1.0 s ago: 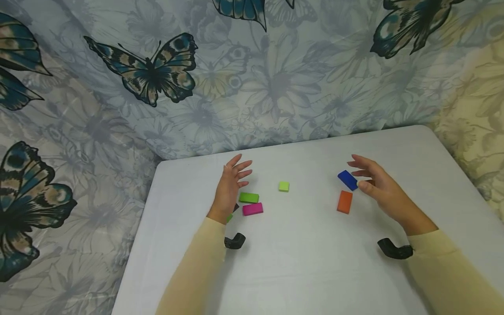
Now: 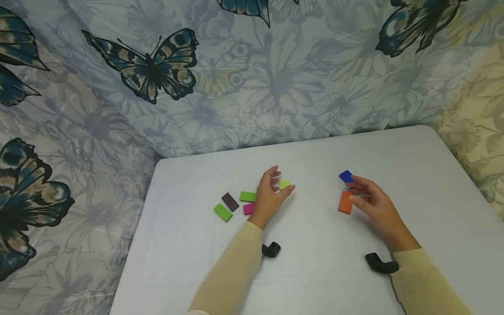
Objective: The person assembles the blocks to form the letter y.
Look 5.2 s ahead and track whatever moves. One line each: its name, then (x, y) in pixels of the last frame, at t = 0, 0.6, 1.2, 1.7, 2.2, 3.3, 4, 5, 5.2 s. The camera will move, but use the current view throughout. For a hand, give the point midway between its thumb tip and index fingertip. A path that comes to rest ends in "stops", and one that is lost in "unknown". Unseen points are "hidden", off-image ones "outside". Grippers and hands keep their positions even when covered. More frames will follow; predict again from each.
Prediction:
small lime square block: (284, 185) (283, 184) (281, 184) (281, 184) (284, 189) (291, 198) stops
orange block: (346, 202) (346, 201) (346, 201) (347, 199) (346, 196) (326, 185) (311, 184) (306, 189) (305, 189)
left hand: (292, 176) (290, 183) (287, 183) (287, 184) (291, 189) (297, 201) stops
right hand: (358, 188) (350, 198) (350, 201) (351, 198) (351, 195) (332, 183) (316, 182) (317, 186) (316, 187)

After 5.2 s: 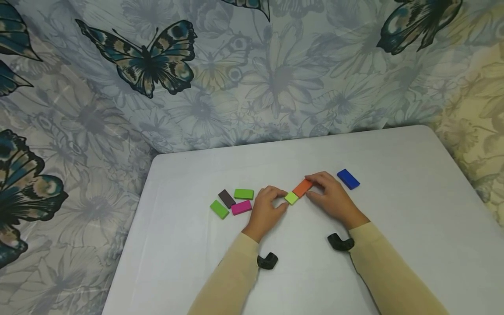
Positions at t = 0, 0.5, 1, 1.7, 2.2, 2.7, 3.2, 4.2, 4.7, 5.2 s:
left hand: (295, 199) (295, 199) (295, 199) (295, 199) (309, 205) stops
right hand: (314, 185) (313, 186) (313, 187) (314, 186) (318, 182) (328, 174) (342, 168) (368, 155) (361, 167) (353, 179)

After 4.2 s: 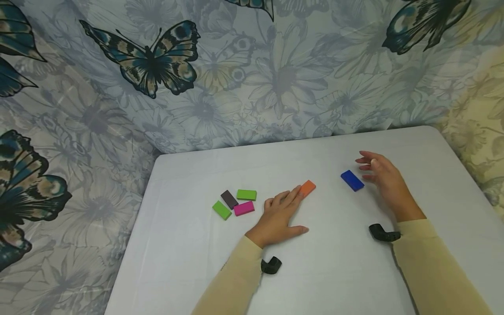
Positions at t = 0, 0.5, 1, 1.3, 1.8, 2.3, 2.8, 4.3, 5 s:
blue block: (352, 180) (351, 181) (347, 183) (345, 183) (343, 182) (346, 179) (347, 178) (329, 175) (320, 176)
right hand: (373, 156) (365, 168) (357, 180) (352, 182) (350, 182) (354, 179) (354, 179) (336, 176) (331, 172)

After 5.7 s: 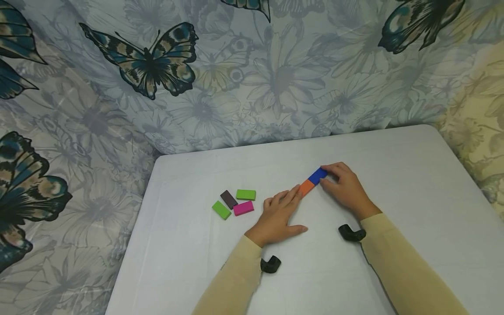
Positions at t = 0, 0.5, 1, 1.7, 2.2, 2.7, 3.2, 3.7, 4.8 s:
right hand: (329, 174) (330, 173) (331, 174) (320, 185) (313, 197) (308, 205) (309, 209) (305, 214) (306, 213)

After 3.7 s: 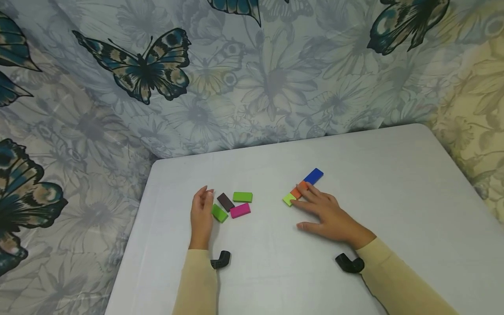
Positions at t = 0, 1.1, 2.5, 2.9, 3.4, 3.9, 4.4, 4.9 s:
green rectangular block: (219, 213) (214, 208) (221, 192) (239, 184) (253, 180) (262, 177) (271, 179) (280, 184)
left hand: (215, 190) (220, 206) (227, 192) (245, 183) (260, 180) (269, 176) (278, 178) (287, 184)

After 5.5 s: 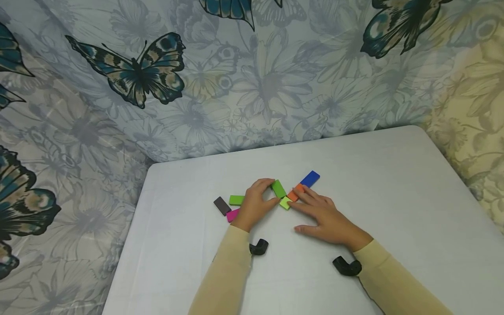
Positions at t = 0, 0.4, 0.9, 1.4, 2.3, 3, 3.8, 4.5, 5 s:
left hand: (284, 190) (284, 190) (284, 190) (281, 184) (246, 168) (214, 173) (210, 187) (227, 197) (228, 200)

